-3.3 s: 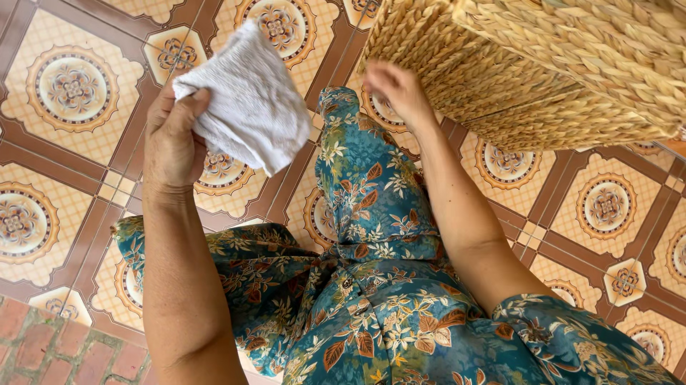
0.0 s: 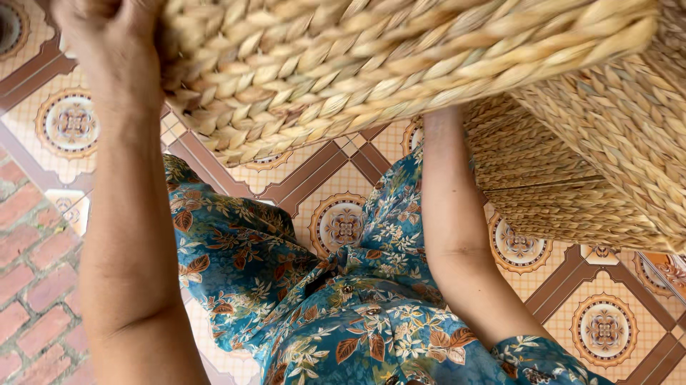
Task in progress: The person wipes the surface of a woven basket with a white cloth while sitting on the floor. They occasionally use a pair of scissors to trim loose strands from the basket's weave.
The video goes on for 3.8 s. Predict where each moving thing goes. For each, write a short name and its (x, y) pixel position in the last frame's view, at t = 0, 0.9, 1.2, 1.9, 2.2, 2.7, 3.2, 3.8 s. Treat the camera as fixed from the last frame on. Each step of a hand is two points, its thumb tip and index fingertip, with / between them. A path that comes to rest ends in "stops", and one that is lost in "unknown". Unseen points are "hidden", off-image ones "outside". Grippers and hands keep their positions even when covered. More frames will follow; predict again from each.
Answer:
white cloth: hidden (375, 128) (387, 128) (259, 150) (351, 106) (306, 144) (401, 99) (346, 106)
woven basket with handle notch: (386, 64) (281, 130) (301, 137) (303, 130) (302, 134) (301, 133) (311, 135) (306, 138)
right hand: (471, 6)/outside (376, 108)/(367, 106) (387, 115)/(378, 114) (263, 182)/(234, 161) (347, 124)/(332, 115) (297, 175)/(276, 153) (397, 89)/(391, 68) (331, 121)/(328, 99)

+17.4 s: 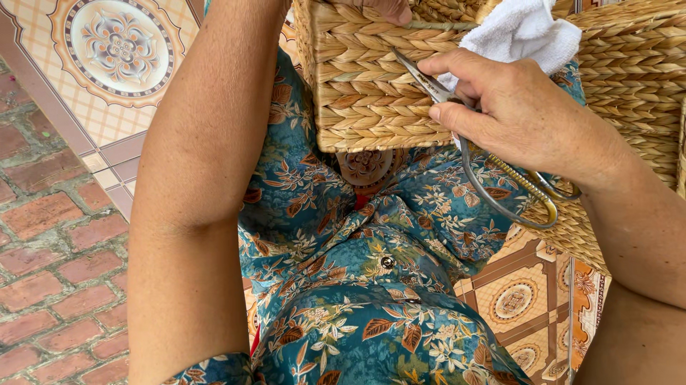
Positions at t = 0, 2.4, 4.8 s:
white cloth: (520, 41) (520, 41) (405, 104)
woven basket with handle notch: hidden (405, 76) (438, 60)
metal scissors: (477, 144) (509, 139) hidden
right hand: (438, 113)/(428, 66) (492, 114)/(497, 58) (393, 141)/(374, 129)

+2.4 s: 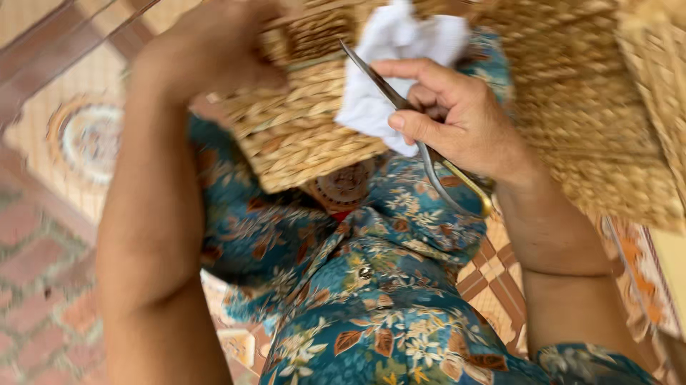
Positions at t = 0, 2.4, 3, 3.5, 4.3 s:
white cloth: (394, 70) (327, 128) (296, 129) (392, 92) (324, 93)
woven basket with handle notch: (327, 102) (360, 74) (371, 68) (360, 73) (350, 81)
left hand: (293, 60)/(289, 15) (294, 19)/(293, 12) outside/(300, 0) outside/(303, 6) outside/(297, 22)
right hand: (397, 117)/(382, 68) (335, 161)/(312, 156) (311, 153)/(277, 145) (383, 108)/(369, 86) (310, 119)/(291, 101)

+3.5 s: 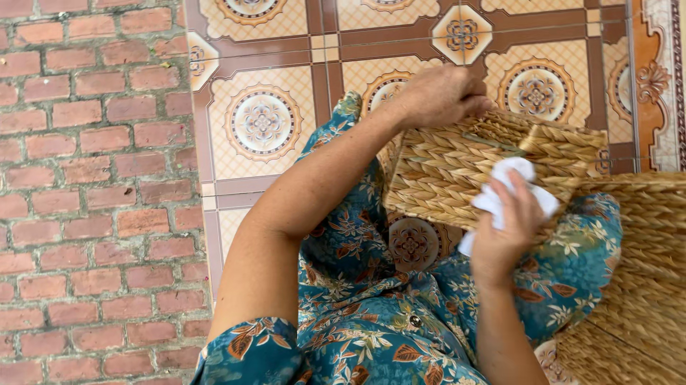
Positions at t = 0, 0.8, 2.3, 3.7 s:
white cloth: (510, 199) (458, 170) (524, 226) (545, 206)
woven basket with handle notch: (488, 173) (481, 174) (456, 184) (455, 163)
left hand: (491, 104)/(472, 110) (485, 102)/(465, 117) (514, 139)/(513, 137) (396, 78)/(393, 82)
right hand: (491, 208)/(492, 186) (433, 183)/(433, 162) (530, 225)/(547, 205) (570, 192)/(578, 178)

